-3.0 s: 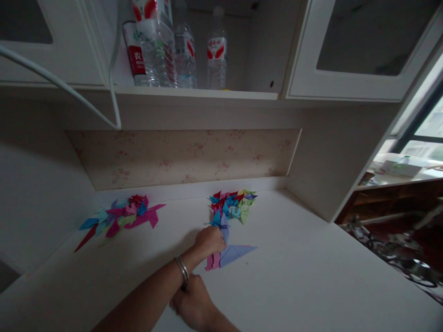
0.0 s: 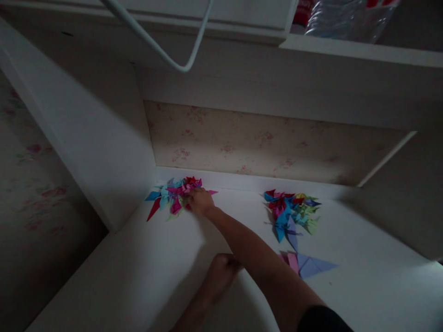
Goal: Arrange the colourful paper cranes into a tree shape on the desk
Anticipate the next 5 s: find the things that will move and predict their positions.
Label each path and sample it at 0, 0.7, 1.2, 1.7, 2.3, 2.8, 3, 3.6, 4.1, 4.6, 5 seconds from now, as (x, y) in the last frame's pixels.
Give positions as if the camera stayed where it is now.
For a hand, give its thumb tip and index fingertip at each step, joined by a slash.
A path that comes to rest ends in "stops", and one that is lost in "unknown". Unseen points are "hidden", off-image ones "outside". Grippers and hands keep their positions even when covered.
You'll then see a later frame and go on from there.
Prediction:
small pink paper crane: hidden hidden (186, 192) (243, 222) (260, 264) (255, 252) (261, 255) (266, 261) (263, 263) (261, 264) (295, 249)
left hand: (246, 259)/(247, 273) (246, 263)/(254, 276) (245, 265)/(250, 278) (244, 256)/(239, 269) (251, 261)/(247, 269) (250, 259)/(247, 260) (254, 264)/(252, 272) (266, 281)/(264, 278) (255, 267)/(251, 264) (255, 269)/(255, 271) (252, 266)/(248, 277)
right hand: (191, 201)/(189, 196) (183, 201)/(185, 195) (184, 194)/(183, 193) (246, 230)/(246, 220) (262, 272)/(260, 276) (254, 276)/(253, 257) (262, 264)/(255, 260) (265, 260)/(263, 272) (265, 261)/(260, 272) (265, 263)/(260, 270) (300, 247)/(290, 244)

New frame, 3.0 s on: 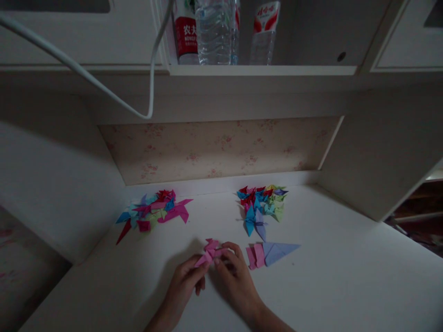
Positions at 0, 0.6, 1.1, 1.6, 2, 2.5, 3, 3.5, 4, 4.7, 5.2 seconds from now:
small pink paper crane: (211, 252) (216, 256) (214, 259) (214, 260) (240, 239) (287, 215) (292, 211) (289, 213) stops
left hand: (209, 262)/(211, 270) (218, 275)/(220, 273) (211, 264)/(211, 263) (212, 267)/(215, 268) (213, 265)/(212, 276) (213, 265)/(211, 276) (213, 261)/(211, 272) (213, 261)/(212, 270) (210, 263)/(211, 273) (194, 224)/(194, 221) (183, 220)/(186, 211)
right hand: (217, 260)/(213, 258) (220, 256)/(221, 267) (219, 257)/(217, 268) (219, 258)/(217, 266) (248, 236)/(244, 235) (297, 216)/(293, 214) (299, 210)/(295, 210) (298, 210)/(296, 208) (305, 247)/(303, 244) (217, 287)/(212, 291) (216, 292)/(211, 299)

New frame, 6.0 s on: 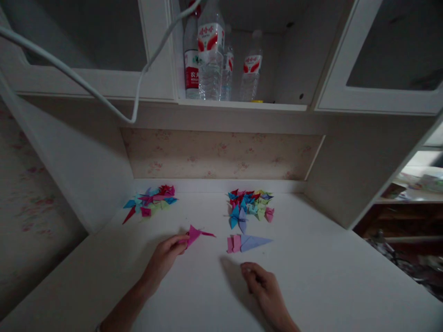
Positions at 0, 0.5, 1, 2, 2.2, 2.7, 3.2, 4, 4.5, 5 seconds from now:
large magenta paper crane: (194, 236) (238, 290) (250, 292) (243, 259) stops
small blue paper crane: (171, 200) (171, 200) (171, 200) (171, 200) (171, 200) (172, 198) (200, 200) hidden hidden (271, 192)
left hand: (187, 242)/(191, 237) (227, 318)/(234, 328) (235, 313)/(243, 322) (199, 252)/(191, 261) (199, 251)/(193, 259) (201, 252)/(196, 262) (201, 247)/(194, 259) unknown
right hand: (246, 268)/(240, 270) (293, 267)/(290, 264) (291, 267)/(288, 266) (183, 213)/(181, 215) (174, 203)/(177, 200) (177, 201)/(175, 200) (208, 201)/(206, 202) unknown

